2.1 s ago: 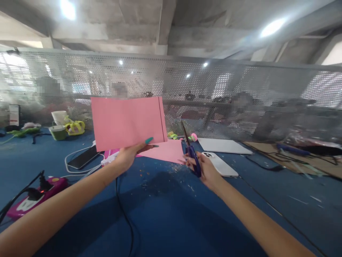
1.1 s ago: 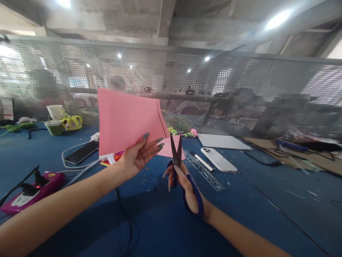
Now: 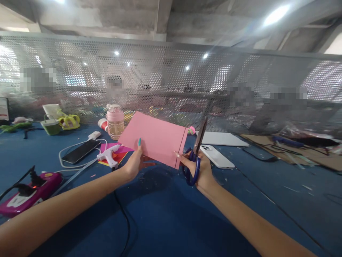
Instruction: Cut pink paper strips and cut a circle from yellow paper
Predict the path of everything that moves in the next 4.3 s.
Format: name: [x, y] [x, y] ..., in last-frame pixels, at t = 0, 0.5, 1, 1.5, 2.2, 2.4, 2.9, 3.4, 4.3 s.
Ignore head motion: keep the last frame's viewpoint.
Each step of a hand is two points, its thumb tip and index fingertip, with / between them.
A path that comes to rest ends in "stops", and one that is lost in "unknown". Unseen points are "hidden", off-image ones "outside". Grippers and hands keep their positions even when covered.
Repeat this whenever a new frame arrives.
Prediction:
pink paper sheets with a drawn line: [154, 139] [157, 138] [145, 146] [148, 147] [148, 147] [149, 147] [150, 145] [140, 140] [120, 131]
blue-handled scissors: [195, 153] [197, 151] [192, 155] [191, 156] [190, 156] [191, 155] [191, 156] [192, 157] [178, 174]
left hand: [142, 141]/[154, 143] [130, 133]/[140, 130] [164, 166]/[164, 175] [164, 166]/[165, 176] [165, 167]/[164, 174] [164, 165]/[165, 171] [162, 165]/[164, 169] [161, 160]/[163, 164] [157, 146]/[162, 158]
right hand: [176, 154]/[189, 156] [177, 152]/[191, 154] [170, 159]/[184, 158] [170, 159]/[184, 159] [170, 158]/[182, 158] [171, 158]/[183, 158] [171, 158]/[183, 158] [177, 153]/[182, 157] [166, 170]/[170, 178]

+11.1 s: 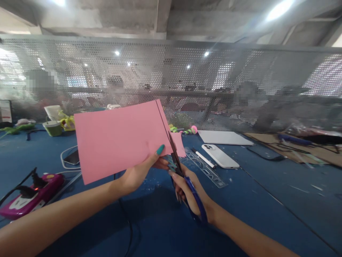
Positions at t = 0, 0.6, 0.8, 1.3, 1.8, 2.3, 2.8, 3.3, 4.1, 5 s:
pink paper sheets with a drawn line: [123, 138] [122, 138] [122, 138] [123, 139] [121, 138] [123, 139] [123, 140] [124, 141] [131, 147] [130, 146]
left hand: [161, 149]/[167, 163] [161, 148]/[167, 163] [161, 149]/[168, 163] [160, 149]/[167, 164] [162, 149]/[167, 163] [162, 148]/[167, 163] [162, 149]/[167, 163] [163, 150]/[168, 165] [162, 158]/[168, 155] [162, 171]/[169, 165]

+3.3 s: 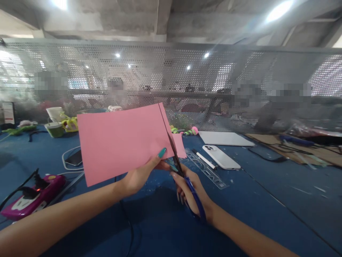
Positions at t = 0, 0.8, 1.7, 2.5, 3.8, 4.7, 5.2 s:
pink paper sheets with a drawn line: [126, 142] [133, 147] [131, 146] [133, 146] [132, 147] [132, 147] [141, 144]
left hand: [164, 151]/[169, 166] [163, 159]/[169, 156] [163, 172]/[170, 166] [163, 160]/[167, 154] [166, 160]/[170, 158] [165, 160]/[168, 156] [152, 152]/[158, 160]

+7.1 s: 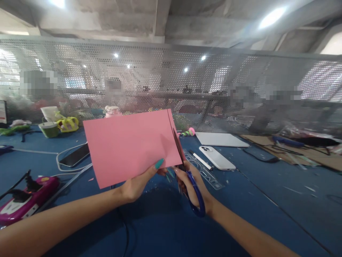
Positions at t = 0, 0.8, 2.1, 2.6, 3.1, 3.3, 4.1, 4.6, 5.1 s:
pink paper sheets with a drawn line: [134, 146] [136, 147] [135, 147] [135, 148] [136, 147] [135, 147] [137, 148] [146, 146] [147, 148]
left hand: [159, 161]/[165, 175] [159, 163]/[165, 175] [161, 163]/[165, 175] [160, 162]/[166, 174] [161, 162]/[165, 175] [160, 162]/[165, 175] [163, 165]/[168, 175] stops

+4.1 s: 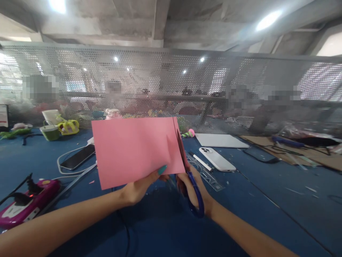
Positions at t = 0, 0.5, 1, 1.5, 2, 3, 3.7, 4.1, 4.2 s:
pink paper sheets with a drawn line: [138, 151] [146, 148] [148, 150] [145, 151] [145, 152] [142, 155] [141, 155] stops
left hand: [163, 167]/[168, 177] [164, 168]/[168, 176] [164, 168]/[169, 180] [165, 168]/[168, 183] [165, 169]/[169, 183] [166, 170]/[171, 186] stops

